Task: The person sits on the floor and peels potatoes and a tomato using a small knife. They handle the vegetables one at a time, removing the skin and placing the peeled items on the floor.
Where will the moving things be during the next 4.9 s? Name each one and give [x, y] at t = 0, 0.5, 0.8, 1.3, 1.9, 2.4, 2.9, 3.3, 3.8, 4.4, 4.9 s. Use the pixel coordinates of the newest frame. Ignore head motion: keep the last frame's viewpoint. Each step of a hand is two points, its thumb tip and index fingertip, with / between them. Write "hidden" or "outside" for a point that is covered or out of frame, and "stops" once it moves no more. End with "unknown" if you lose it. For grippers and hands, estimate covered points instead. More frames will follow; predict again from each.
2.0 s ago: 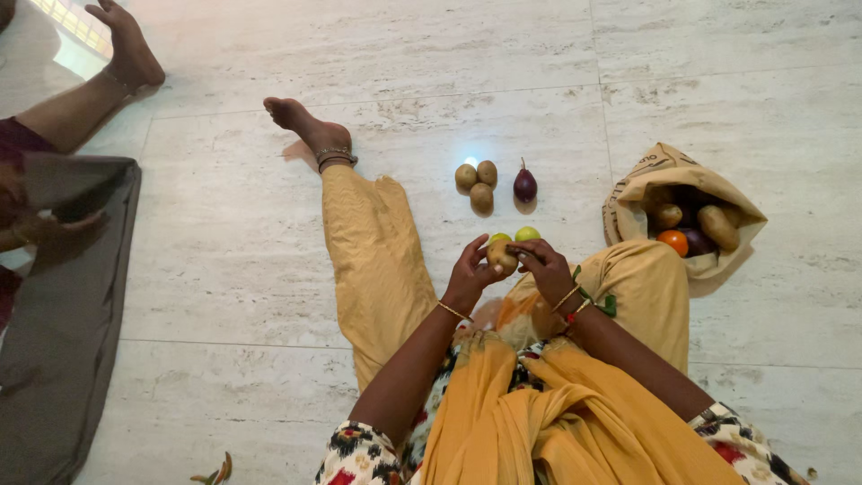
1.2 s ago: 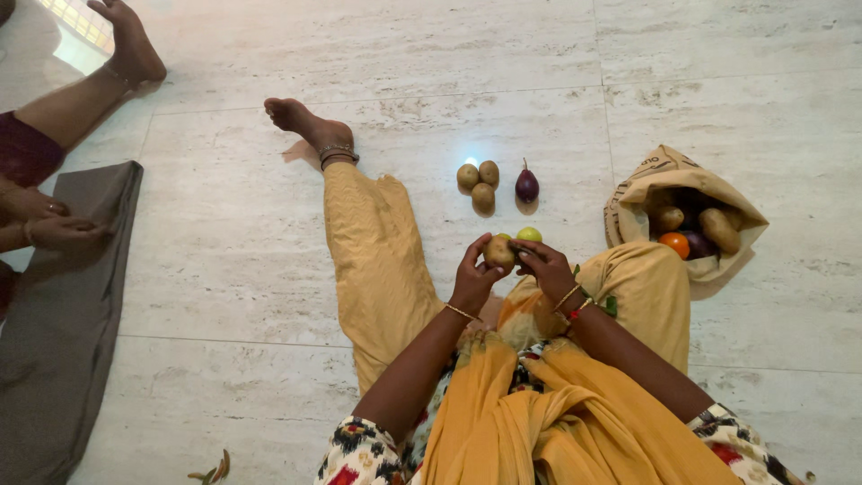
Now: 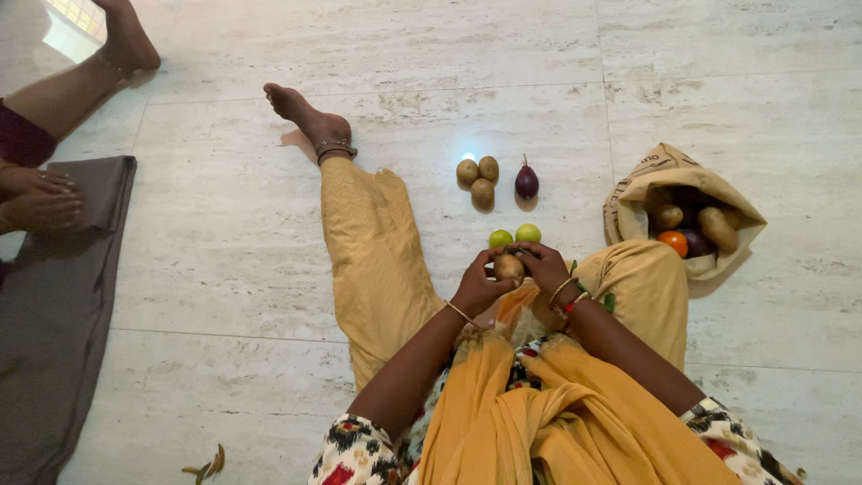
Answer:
brown potato: [508, 268] [485, 252] [490, 252] [505, 264] [503, 261] [483, 252] [498, 259] [502, 259] [487, 249] [498, 257] [487, 257]
left hand: [517, 284]/[502, 250] [497, 261]/[473, 239] [500, 262]/[478, 237] [508, 279]/[499, 247] [510, 277]/[494, 243] [497, 264]/[472, 238] [503, 270]/[488, 244] [506, 271]/[490, 244] [499, 258]/[473, 241] [492, 264]/[490, 244] [494, 257]/[485, 242]

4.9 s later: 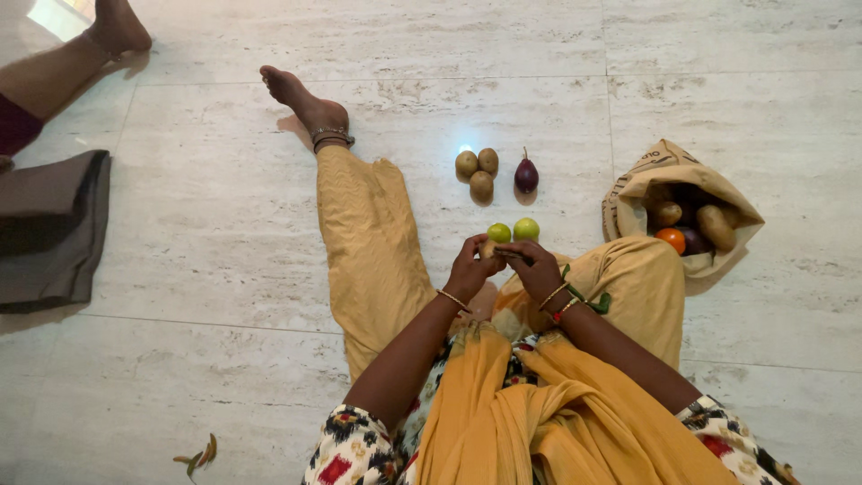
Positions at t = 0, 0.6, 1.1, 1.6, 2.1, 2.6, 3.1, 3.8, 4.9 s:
brown potato: [489, 251] [504, 262] [506, 263] [500, 263] [500, 257] [490, 250] [501, 264] [502, 267] [501, 254]
left hand: [496, 250]/[487, 236] [506, 273]/[502, 242] [509, 277]/[503, 243] [506, 273]/[496, 241] [508, 271]/[499, 236] [503, 262]/[484, 228] [508, 277]/[505, 242] [505, 271]/[499, 248] [509, 270]/[502, 235]

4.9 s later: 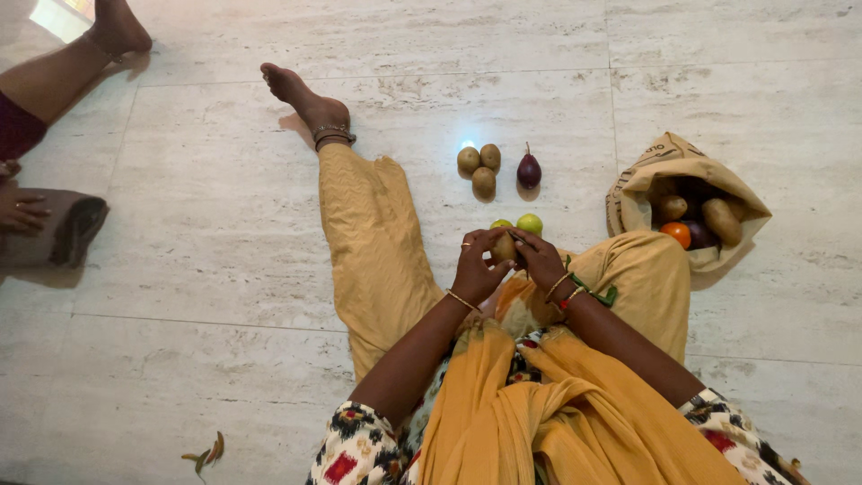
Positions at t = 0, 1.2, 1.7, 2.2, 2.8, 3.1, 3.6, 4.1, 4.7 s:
brown potato: [504, 249] [500, 245] [500, 244] [463, 195] [453, 183] [457, 189] [463, 197] [462, 205] [460, 206]
left hand: [512, 265]/[504, 230] [510, 258]/[488, 229] [509, 259]/[492, 224] [474, 211]/[457, 177] [467, 203]/[448, 160] [469, 211]/[449, 167] [471, 217]/[460, 169] [470, 223]/[460, 179] [470, 221]/[458, 185]
right hand: [519, 243]/[510, 231] [520, 245]/[512, 232] [518, 242]/[505, 226] [481, 205]/[470, 191] [472, 191]/[457, 176] [469, 189]/[458, 176] [482, 184]/[467, 169] [477, 193]/[462, 185] [478, 193]/[463, 184]

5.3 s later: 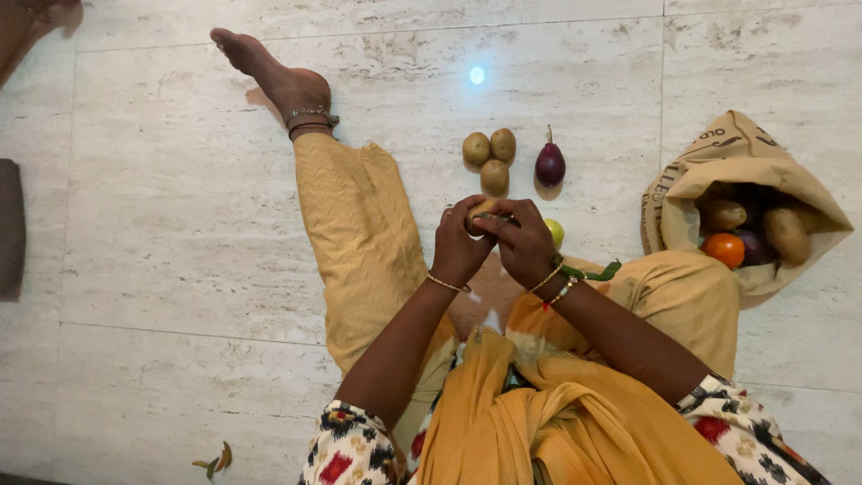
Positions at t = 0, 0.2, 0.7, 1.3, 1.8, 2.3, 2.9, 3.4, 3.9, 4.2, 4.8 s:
left hand: [499, 229]/[481, 196] [499, 232]/[483, 196] [492, 231]/[480, 196] [495, 227]/[483, 198] [504, 232]/[487, 204] [505, 232]/[478, 208] [500, 227]/[490, 195] [476, 211]/[477, 191] [484, 218]/[481, 189] [480, 221]/[483, 192] [493, 224]/[476, 196]
right hand: [494, 228]/[479, 221] [510, 209]/[495, 199] [490, 230]/[478, 222] [492, 239]/[476, 231] [511, 214]/[495, 204] [516, 201]/[502, 193] [518, 200]/[501, 192] [503, 215]/[485, 204] [510, 212]/[494, 201] [516, 206]/[499, 196] [515, 215]/[498, 203]

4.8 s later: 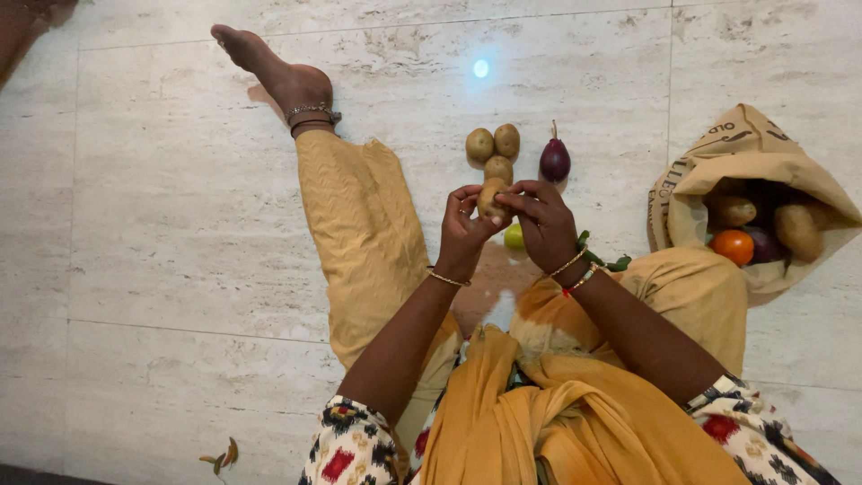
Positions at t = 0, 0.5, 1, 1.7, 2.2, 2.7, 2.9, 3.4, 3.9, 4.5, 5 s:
brown potato: [494, 201] [497, 201] [510, 213] [505, 214] [496, 211] [483, 201] [499, 214] [489, 209] stops
left hand: [497, 218]/[480, 188] [503, 221]/[484, 178] [514, 234]/[498, 191] [505, 238]/[496, 189] [500, 228]/[486, 189] [490, 217]/[470, 183] [501, 235]/[488, 191] [493, 226]/[476, 189] stops
right hand: [520, 208]/[502, 196] [524, 204]/[508, 184] [522, 203]/[507, 185] [528, 202]/[511, 187] [521, 205]/[500, 193] [512, 214]/[492, 203] [519, 204]/[501, 192] [515, 206]/[495, 199] [510, 209]/[491, 199] stops

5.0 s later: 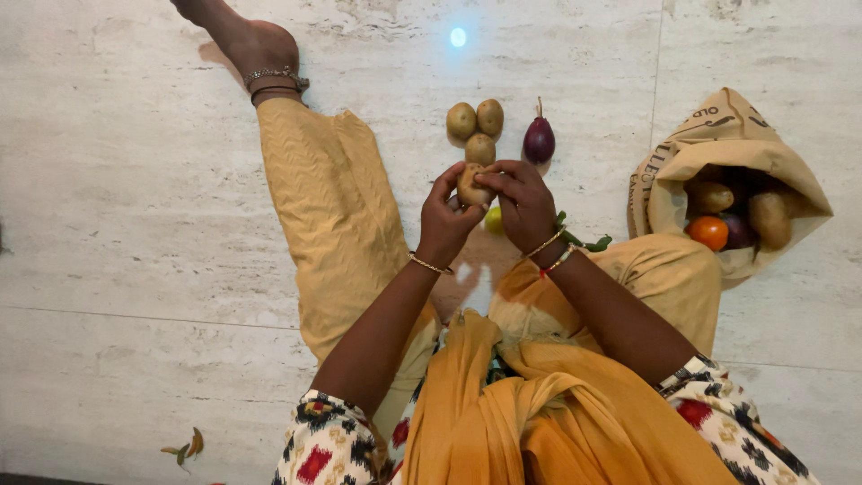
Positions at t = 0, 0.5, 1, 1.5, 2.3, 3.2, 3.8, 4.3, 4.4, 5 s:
brown potato: [474, 186] [484, 194] [479, 188] [471, 182] [481, 199] [483, 205] [475, 185] [491, 197] [487, 186] [478, 176]
left hand: [483, 203]/[462, 163] [488, 217]/[473, 168] [485, 214]/[470, 164] [481, 202]/[457, 160] [491, 227]/[468, 161] [490, 237]/[470, 164] [486, 207]/[463, 167] [496, 225]/[484, 167] [492, 216]/[474, 161] [486, 197]/[455, 162]
right hand: [502, 189]/[482, 178] [505, 180]/[488, 170] [504, 183]/[484, 175] [493, 203]/[472, 193] [502, 191]/[483, 184] [502, 189]/[485, 180] [502, 197]/[483, 186] [510, 187]/[496, 176] [511, 184]/[495, 173] [503, 180]/[492, 161]

